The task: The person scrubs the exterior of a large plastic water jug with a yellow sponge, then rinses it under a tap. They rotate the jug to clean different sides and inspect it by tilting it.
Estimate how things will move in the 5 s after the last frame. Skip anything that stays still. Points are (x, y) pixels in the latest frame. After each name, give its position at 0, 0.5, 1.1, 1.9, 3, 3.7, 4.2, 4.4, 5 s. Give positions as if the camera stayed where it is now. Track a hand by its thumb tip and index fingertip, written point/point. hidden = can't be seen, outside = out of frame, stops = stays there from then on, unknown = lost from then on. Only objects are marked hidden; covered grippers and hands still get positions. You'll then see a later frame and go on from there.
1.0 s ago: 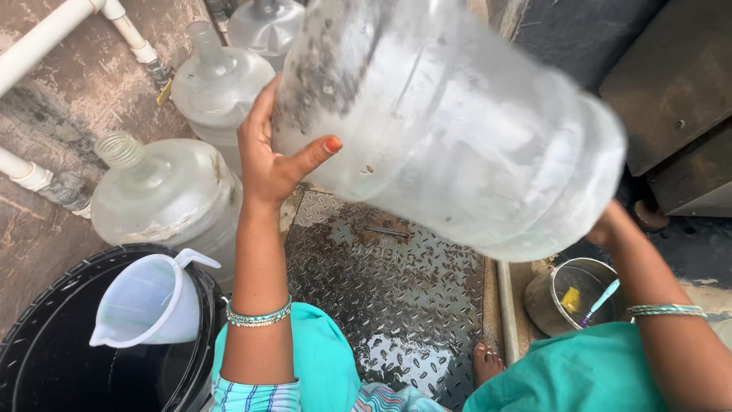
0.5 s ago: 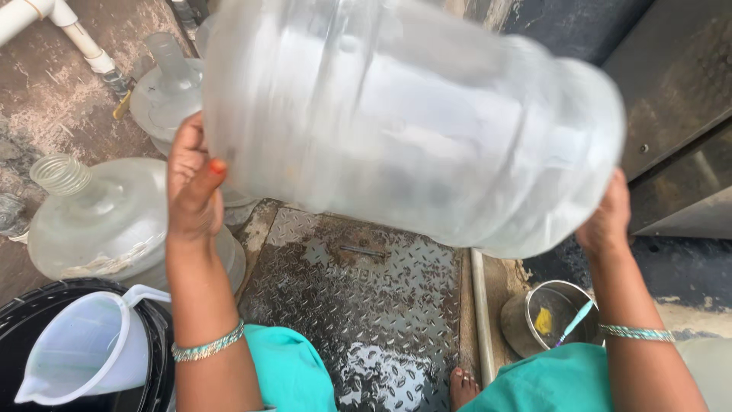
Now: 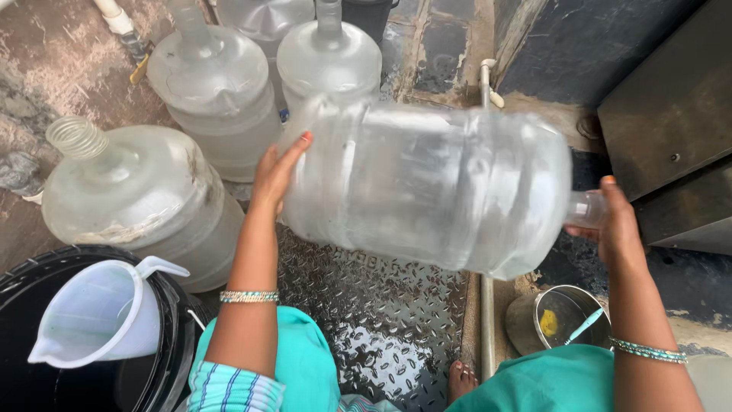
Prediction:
large clear plastic water jug: (426, 187) (489, 125) (419, 249) (449, 146) (437, 170) (455, 142) (413, 227) (453, 122) (422, 221)
left hand: (310, 144)/(281, 147) (278, 149)/(275, 103) (340, 182)/(307, 191) (344, 139)/(304, 102) (342, 158)/(310, 139) (342, 250)/(255, 136) (334, 177)/(298, 182) (292, 178)/(267, 125) (348, 171)/(300, 172)
right hand: (615, 185)/(593, 199) (695, 191)/(673, 161) (560, 227)/(549, 260) (614, 182)/(581, 184) (580, 207)/(564, 215) (629, 188)/(603, 177) (556, 212)/(542, 231) (649, 187)/(620, 185) (559, 216)/(546, 233)

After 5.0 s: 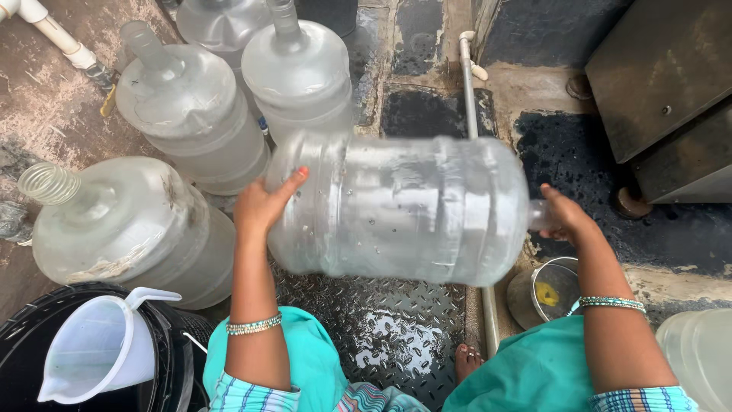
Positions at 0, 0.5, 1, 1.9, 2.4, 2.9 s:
large clear plastic water jug: (400, 209) (417, 121) (389, 230) (391, 227) (419, 137) (405, 216)
left hand: (309, 168)/(264, 173) (236, 217)/(200, 131) (297, 180)/(273, 186) (301, 180)/(265, 190) (280, 233)/(183, 134) (305, 180)/(277, 186)
right hand: (546, 187)/(535, 205) (679, 138)/(627, 135) (533, 190)/(525, 222) (537, 191)/(531, 215) (668, 137)/(637, 129) (563, 185)/(553, 200)

